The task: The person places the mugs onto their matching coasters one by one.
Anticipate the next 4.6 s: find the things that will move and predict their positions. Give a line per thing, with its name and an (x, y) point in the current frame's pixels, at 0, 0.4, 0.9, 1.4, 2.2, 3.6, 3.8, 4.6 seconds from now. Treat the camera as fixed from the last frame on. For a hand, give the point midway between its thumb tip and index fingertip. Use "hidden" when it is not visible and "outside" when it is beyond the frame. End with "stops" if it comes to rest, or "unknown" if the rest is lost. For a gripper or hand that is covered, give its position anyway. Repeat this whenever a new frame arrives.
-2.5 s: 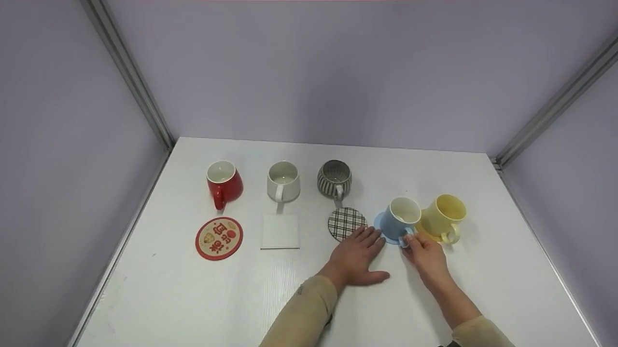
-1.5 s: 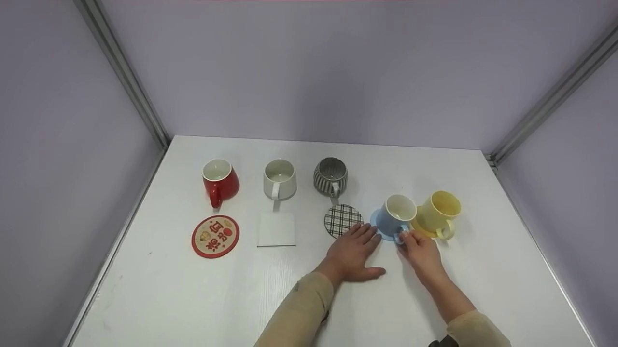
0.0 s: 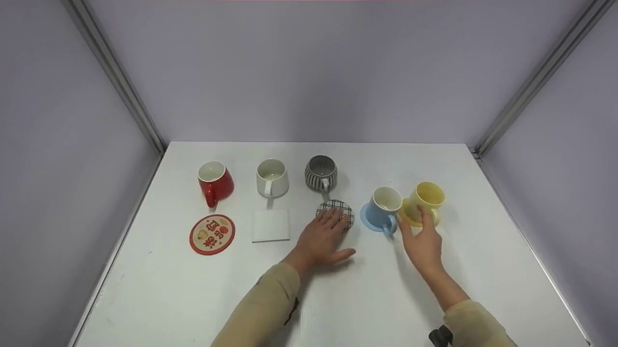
left hand: (350, 233) (323, 227) (300, 228) (287, 226) (301, 205) (326, 183) stops
right hand: (407, 211) (386, 211) (340, 239) (334, 250) stops

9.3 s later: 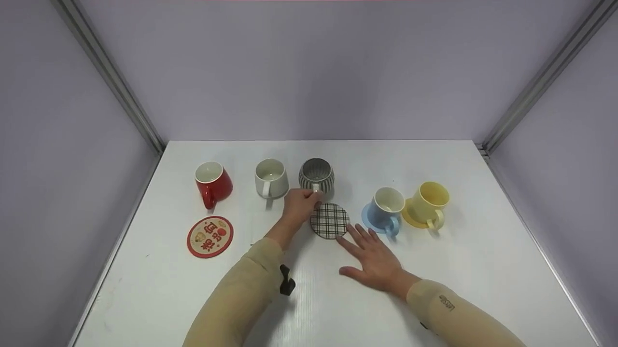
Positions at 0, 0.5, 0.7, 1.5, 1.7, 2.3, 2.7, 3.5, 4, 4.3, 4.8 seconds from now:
gray striped mug: (316, 176) (317, 179) (318, 180) (321, 188) (323, 191) (325, 196) (327, 200) (328, 206) stops
left hand: (319, 198) (320, 200) (320, 201) (323, 211) (325, 214) (326, 221) (328, 224) (329, 231) stops

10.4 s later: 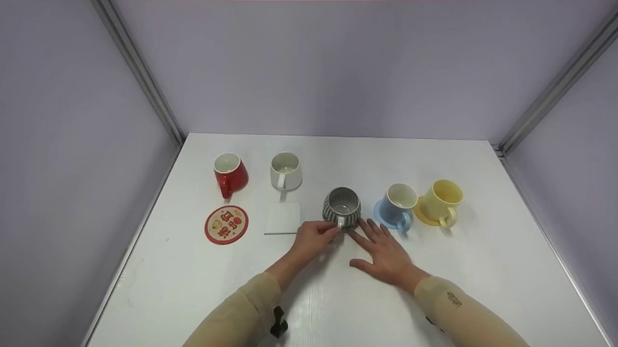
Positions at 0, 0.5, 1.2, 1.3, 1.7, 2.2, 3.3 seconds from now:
left hand: (339, 228) (319, 222) (290, 207) (287, 205) (276, 198) (268, 194) (266, 190)

